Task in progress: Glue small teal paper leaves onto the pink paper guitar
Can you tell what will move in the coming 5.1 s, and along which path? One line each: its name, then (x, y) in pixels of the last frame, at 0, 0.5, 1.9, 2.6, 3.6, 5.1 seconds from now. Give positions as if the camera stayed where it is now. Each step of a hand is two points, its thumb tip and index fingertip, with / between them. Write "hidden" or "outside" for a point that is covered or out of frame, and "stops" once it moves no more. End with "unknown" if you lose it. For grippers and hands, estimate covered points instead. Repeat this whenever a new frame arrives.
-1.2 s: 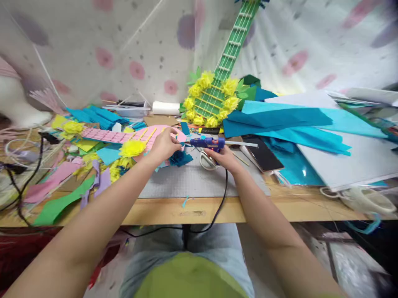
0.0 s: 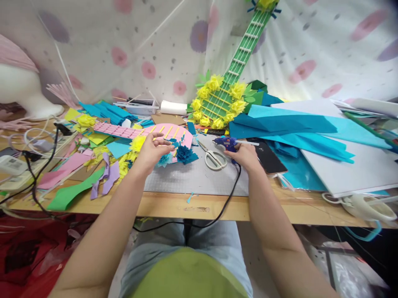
left hand: (176, 148)/(163, 136) (170, 148)/(156, 138) (176, 157)/(171, 144) stops
right hand: (225, 152)/(232, 151) (180, 167)/(175, 152) (182, 156)/(181, 155) (181, 157)/(180, 155) (182, 156)/(180, 155) (230, 152)/(240, 157)

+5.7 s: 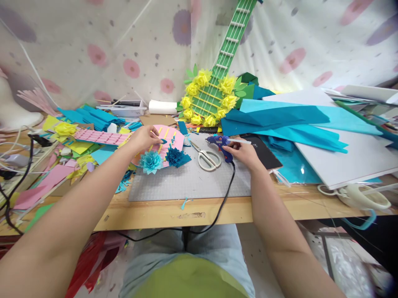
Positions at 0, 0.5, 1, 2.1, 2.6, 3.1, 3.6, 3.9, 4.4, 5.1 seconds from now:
blue hot glue gun: (221, 142) (221, 142) (219, 142) (205, 146) (204, 148) (204, 147) (218, 140) stops
small teal paper leaf: (164, 142) (162, 143) (157, 143) (177, 143) (177, 144) (178, 145) (178, 147) (188, 138) (198, 145) (206, 151)
left hand: (165, 143)/(157, 137) (162, 147)/(155, 139) (159, 144)/(153, 142) (176, 143)/(174, 144) (176, 143)/(174, 144) (178, 144)/(175, 145) (178, 147)/(176, 147) (188, 140)/(185, 138) (197, 148)/(189, 148) (203, 153)/(199, 149)
right hand: (222, 147)/(230, 149) (214, 147)/(221, 144) (213, 147)/(218, 146) (198, 154)/(199, 152) (197, 156)/(199, 156) (197, 155)/(198, 154) (209, 144)/(210, 146) (209, 143)/(215, 145) (212, 149)/(220, 154) (207, 144)/(210, 144)

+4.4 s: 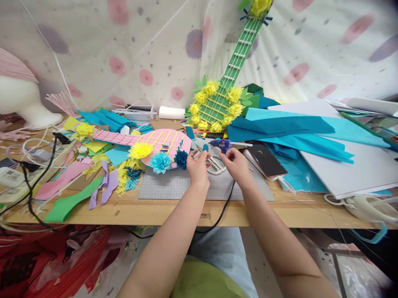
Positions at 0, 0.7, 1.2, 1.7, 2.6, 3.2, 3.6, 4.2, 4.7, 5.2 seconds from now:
small teal paper leaf: (206, 148) (213, 154) (206, 157) (205, 163) (195, 170) (186, 166) (186, 166) (186, 167) hidden hidden
left hand: (205, 151)/(197, 151) (210, 156)/(206, 153) (185, 168)/(193, 155) (184, 164)/(184, 167) (182, 162)/(183, 163) (183, 160)/(185, 161) (183, 160)/(184, 161) (182, 160)/(183, 160) (182, 168)/(189, 153) (181, 163)/(190, 147)
right hand: (219, 153)/(226, 158) (214, 148)/(217, 148) (205, 157)/(212, 153) (207, 162)/(209, 157) (196, 170)/(201, 165) (184, 165)/(192, 160) (185, 165)/(193, 160) (185, 165)/(193, 160) (190, 166)/(193, 158) (192, 167)/(194, 157)

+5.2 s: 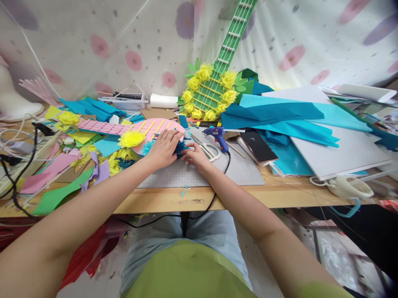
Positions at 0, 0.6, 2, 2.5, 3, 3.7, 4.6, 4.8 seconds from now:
blue hot glue gun: (217, 133) (217, 133) (217, 133) (217, 133) (217, 133) (225, 125) (203, 136) (204, 136)
small teal paper leaf: hidden hidden hidden (158, 137) (159, 136) (168, 131) (174, 132) (174, 132)
left hand: (174, 152)/(182, 136) (160, 127)/(157, 107) (150, 135)/(148, 139) (153, 139)/(157, 136) (157, 140)/(158, 135) (167, 134)/(165, 124) (174, 141)/(172, 130) (175, 141)/(173, 131)
right hand: (185, 156)/(187, 147) (191, 156)/(192, 147) (183, 159)/(185, 153) (223, 144)/(229, 148) (215, 143)/(221, 140) (216, 129)/(218, 132) (197, 143)/(203, 149) (197, 143)/(203, 149)

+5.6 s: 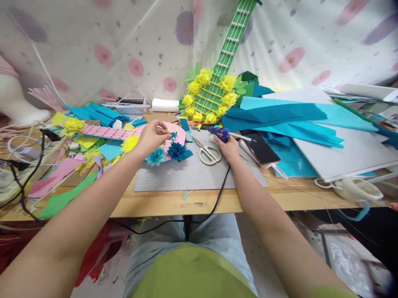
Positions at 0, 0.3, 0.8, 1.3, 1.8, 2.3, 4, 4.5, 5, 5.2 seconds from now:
small teal paper leaf: (173, 135) (165, 136) (162, 137) (161, 142) (163, 147) (164, 144) hidden hidden (168, 149) (168, 149)
left hand: (174, 137)/(166, 130) (165, 138)/(154, 129) (161, 139)/(149, 131) (159, 143)/(149, 137) (165, 152)/(162, 147) (166, 153)/(164, 147) (171, 148)/(169, 150) unknown
right hand: (213, 137)/(219, 138) (214, 141)/(223, 138) (176, 156)/(177, 143) (169, 156)/(167, 152) (177, 153)/(175, 151) (176, 153)/(176, 151) (174, 159)/(172, 147) (175, 156)/(174, 140) (192, 145)/(190, 140) (208, 148)/(206, 147)

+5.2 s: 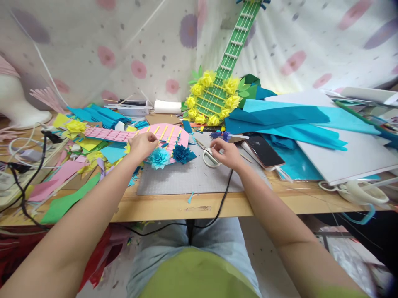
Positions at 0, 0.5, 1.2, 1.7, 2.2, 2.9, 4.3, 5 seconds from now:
blue hot glue gun: (222, 136) (223, 138) (223, 138) (222, 137) (223, 138) (222, 137) (203, 148) (224, 136)
small teal paper leaf: (164, 142) (165, 142) (165, 143) (165, 142) (165, 142) (168, 136) (177, 146) (173, 134)
left hand: (156, 141)/(156, 141) (167, 144)/(159, 146) (163, 146)/(162, 144) (165, 145)/(159, 147) (166, 145)/(157, 146) (168, 140)/(166, 141) (174, 148)/(173, 151) (175, 136)/(173, 137)
right hand: (212, 151)/(210, 149) (226, 148)/(232, 147) (219, 146)/(228, 141) (218, 147)/(227, 143) (217, 147)/(226, 142) (217, 143)/(222, 143) (197, 154)/(198, 153) (218, 140)/(219, 143)

